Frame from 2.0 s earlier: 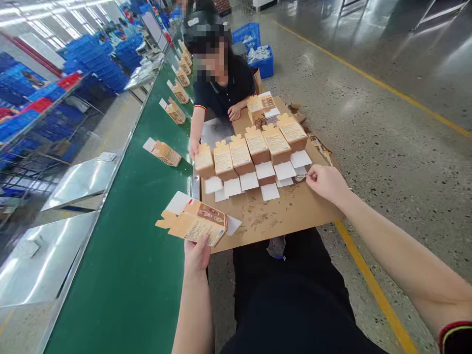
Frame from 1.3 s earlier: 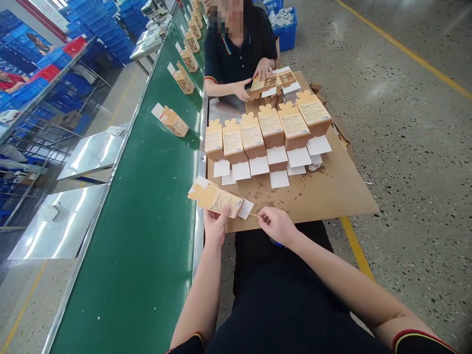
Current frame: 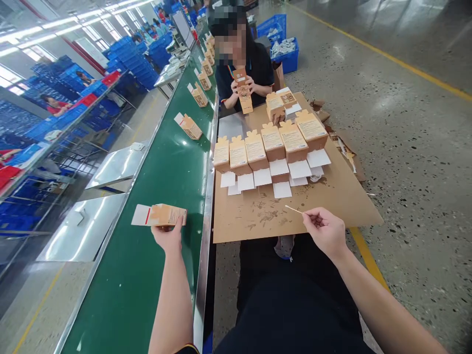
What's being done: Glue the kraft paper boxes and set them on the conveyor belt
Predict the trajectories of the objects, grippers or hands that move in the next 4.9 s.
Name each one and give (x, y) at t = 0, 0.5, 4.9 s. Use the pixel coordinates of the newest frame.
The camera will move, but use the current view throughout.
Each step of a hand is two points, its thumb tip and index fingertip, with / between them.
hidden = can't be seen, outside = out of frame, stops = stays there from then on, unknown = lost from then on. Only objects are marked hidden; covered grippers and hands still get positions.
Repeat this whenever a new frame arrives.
thin glue stick: (294, 209) (338, 196) (326, 176)
kraft paper box: (165, 215) (182, 142) (182, 142)
left hand: (183, 213)/(161, 216) (190, 194)/(188, 191) unknown
right hand: (301, 213)/(303, 219) (346, 201)/(348, 207) (329, 180)/(330, 182)

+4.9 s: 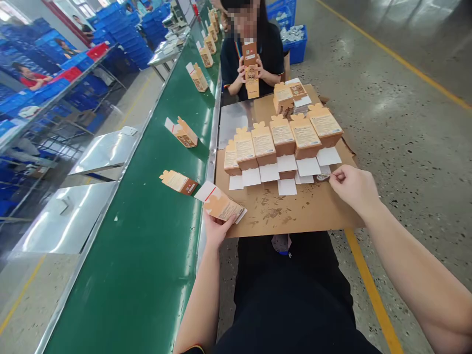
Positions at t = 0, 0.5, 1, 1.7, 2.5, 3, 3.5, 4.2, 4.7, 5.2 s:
thin glue stick: (329, 175) (331, 175) (253, 217) (268, 208) (282, 204) (317, 203) (340, 193) (327, 177) (269, 219) (278, 214)
kraft paper box: hidden (222, 203) (219, 201) (229, 207) (162, 222) (185, 163) stops
kraft paper box: hidden hidden hidden hidden (224, 142) (224, 142) (226, 164) (229, 202) (232, 202) (241, 207)
right hand: (332, 180)/(333, 182) (337, 181)/(338, 184) (260, 221)/(261, 226) (276, 213)/(277, 219) (290, 209)/(291, 214) (326, 208)/(326, 212) (347, 198)/(347, 202) (332, 180)/(334, 183) (278, 224)/(278, 230) (285, 218)/(286, 224)

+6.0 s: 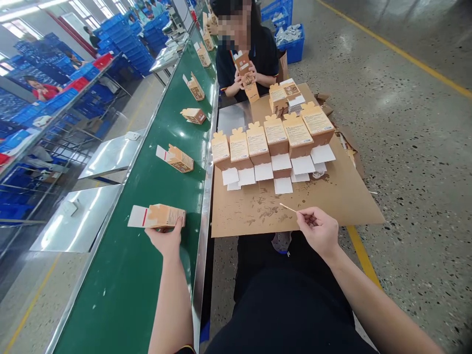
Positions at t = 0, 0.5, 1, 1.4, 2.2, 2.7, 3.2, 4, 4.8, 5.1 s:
thin glue stick: (288, 207) (320, 199) (329, 179) (325, 174) (273, 213) (295, 211) (301, 204) (330, 198) (326, 176) (323, 174)
kraft paper box: (162, 216) (181, 135) stops
kraft paper box: (221, 148) (221, 148) (210, 152) (223, 202) (232, 198) (248, 207) (155, 223) (176, 146) stops
kraft paper box: hidden hidden hidden (212, 153) (212, 153) (212, 153) (212, 153) (212, 153) (201, 173) (195, 184)
left hand: (185, 215)/(159, 218) (187, 203)/(181, 199) (210, 158)/(212, 159) (229, 210)/(224, 200) (244, 208)/(231, 200) (259, 220)/(239, 212) (177, 220)/(147, 228) (205, 157)/(205, 157) unknown
right hand: (296, 212)/(297, 217) (326, 203)/(328, 208) (336, 186)/(337, 190) (330, 177)/(333, 181) (281, 218)/(281, 224) (301, 215)/(302, 221) (307, 208)/(309, 213) (337, 202)/(339, 207) (332, 181)/(334, 186) (325, 178)/(327, 181)

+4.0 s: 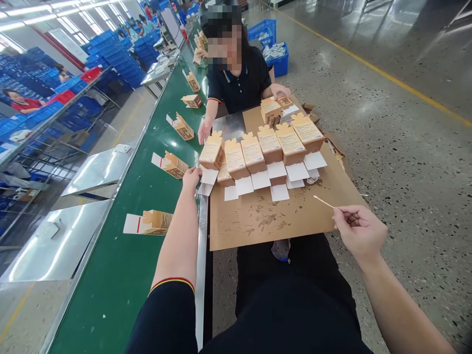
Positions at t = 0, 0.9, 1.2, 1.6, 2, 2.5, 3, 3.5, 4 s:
thin glue stick: (324, 203) (319, 181) (316, 179) (290, 209) (261, 228) (281, 217) (286, 212) (321, 188) (315, 181)
kraft paper box: (211, 150) (199, 180) (191, 197) (224, 212) (226, 210) (236, 219) (161, 230) (162, 213) (162, 213)
kraft paper box: hidden hidden hidden hidden hidden (214, 156) (214, 156) (214, 156) (193, 161)
right hand: (332, 206)/(335, 211) (325, 186)/(328, 190) (318, 183)/(320, 186) (299, 213)/(300, 217) (267, 231)/(269, 237) (289, 221)/(289, 227) (293, 216)/(295, 221) (330, 192)/(331, 196) (323, 186)/(324, 188)

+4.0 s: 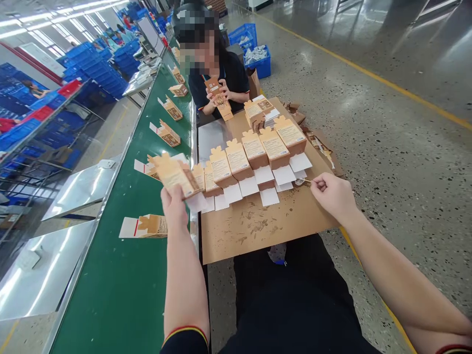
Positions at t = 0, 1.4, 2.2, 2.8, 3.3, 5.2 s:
thin glue stick: (305, 180) (272, 220) (281, 212) (302, 204) (311, 182) (283, 218)
kraft paper box: (176, 175) (228, 227) (149, 250) (156, 164) stops
kraft paper box: hidden (191, 165) (191, 165) (192, 165) (170, 211) (156, 249)
left hand: (182, 182)/(178, 180) (245, 235)/(224, 224) (175, 241)/(148, 251) (188, 161)/(183, 165) (175, 217)/(171, 203) (185, 239)/(161, 242)
right hand: (312, 184)/(314, 187) (280, 226)/(282, 232) (288, 216)/(291, 221) (310, 208)/(311, 214) (317, 187)/(318, 190) (289, 222)/(291, 228)

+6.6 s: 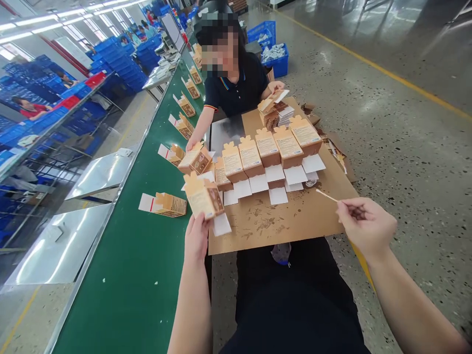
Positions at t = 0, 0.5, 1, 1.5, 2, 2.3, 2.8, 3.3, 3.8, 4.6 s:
thin glue stick: (327, 196) (317, 181) (254, 236) (274, 224) (282, 213) (298, 205) (312, 203) (271, 223) (258, 225) (279, 220)
kraft paper box: (214, 193) (216, 222) (220, 220) (231, 226) (159, 238) (141, 231) stops
kraft paper box: (195, 159) (195, 159) (195, 159) (195, 159) (195, 159) (195, 159) (202, 166) (211, 224) (214, 222) (193, 232)
right hand: (337, 201)/(337, 205) (324, 183)/(326, 186) (261, 239)/(262, 246) (280, 229)/(281, 235) (291, 217)/(293, 223) (304, 210)/(306, 214) (321, 210)/(321, 214) (287, 224)/(289, 229) (265, 228)/(267, 235) (286, 223)/(288, 230)

